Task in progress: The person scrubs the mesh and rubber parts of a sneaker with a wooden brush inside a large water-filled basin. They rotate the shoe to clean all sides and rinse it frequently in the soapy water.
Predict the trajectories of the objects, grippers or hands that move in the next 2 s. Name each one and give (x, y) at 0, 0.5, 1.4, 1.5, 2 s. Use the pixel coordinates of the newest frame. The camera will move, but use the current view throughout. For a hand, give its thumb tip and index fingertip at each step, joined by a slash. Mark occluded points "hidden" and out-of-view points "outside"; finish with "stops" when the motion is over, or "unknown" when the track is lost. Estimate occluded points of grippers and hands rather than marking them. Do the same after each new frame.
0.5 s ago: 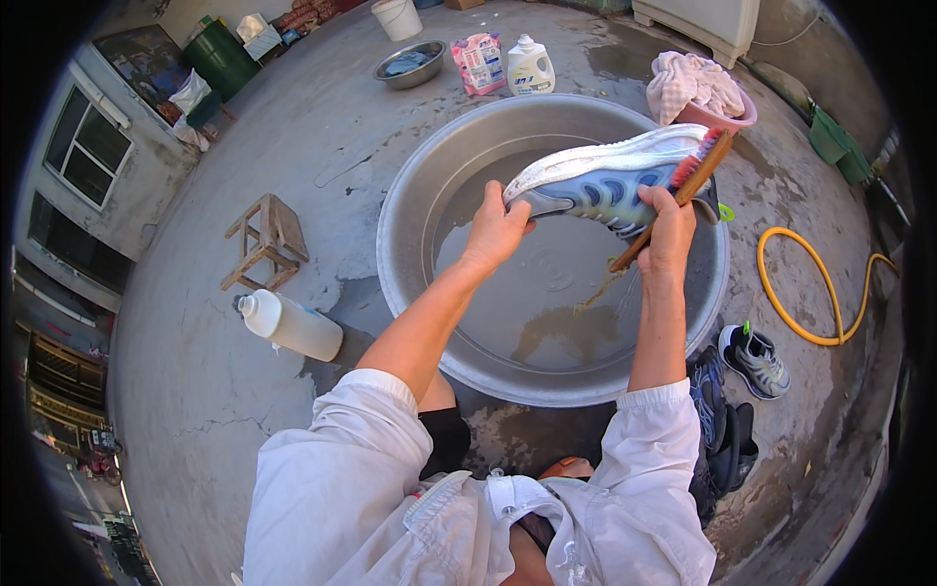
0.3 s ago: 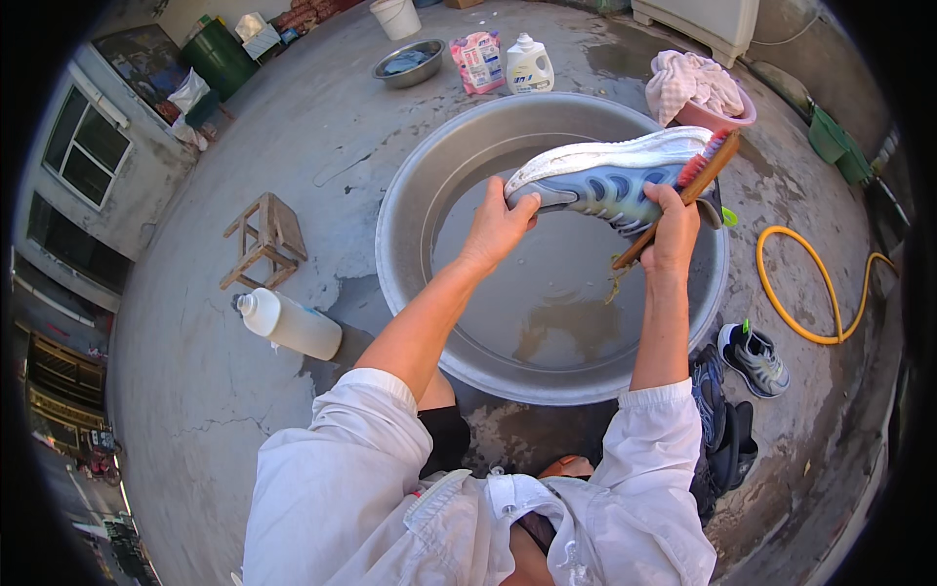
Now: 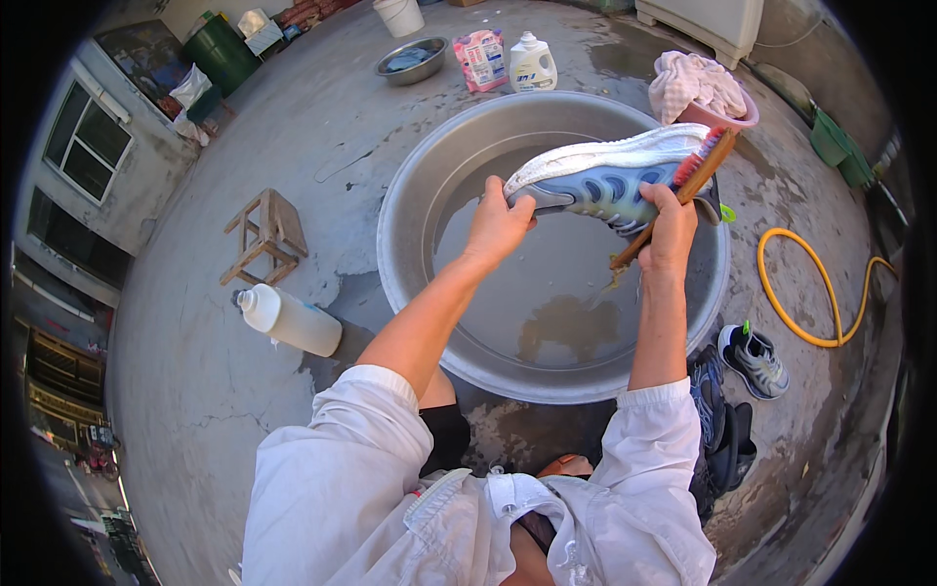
blue and white sneaker: (612, 177) (611, 179) (615, 181) (617, 179) (667, 193)
wooden brush with red bristles: (688, 190) (687, 192) (695, 199) (697, 199) (734, 222)
left hand: (526, 197)/(513, 194) (528, 197)/(517, 195) (535, 192)/(523, 191) (534, 194)/(523, 192) (591, 177)/(583, 183)
right hand: (647, 186)/(653, 180) (650, 185)/(656, 180) (660, 189)/(664, 181) (662, 189)/(666, 181) (704, 207)/(707, 204)

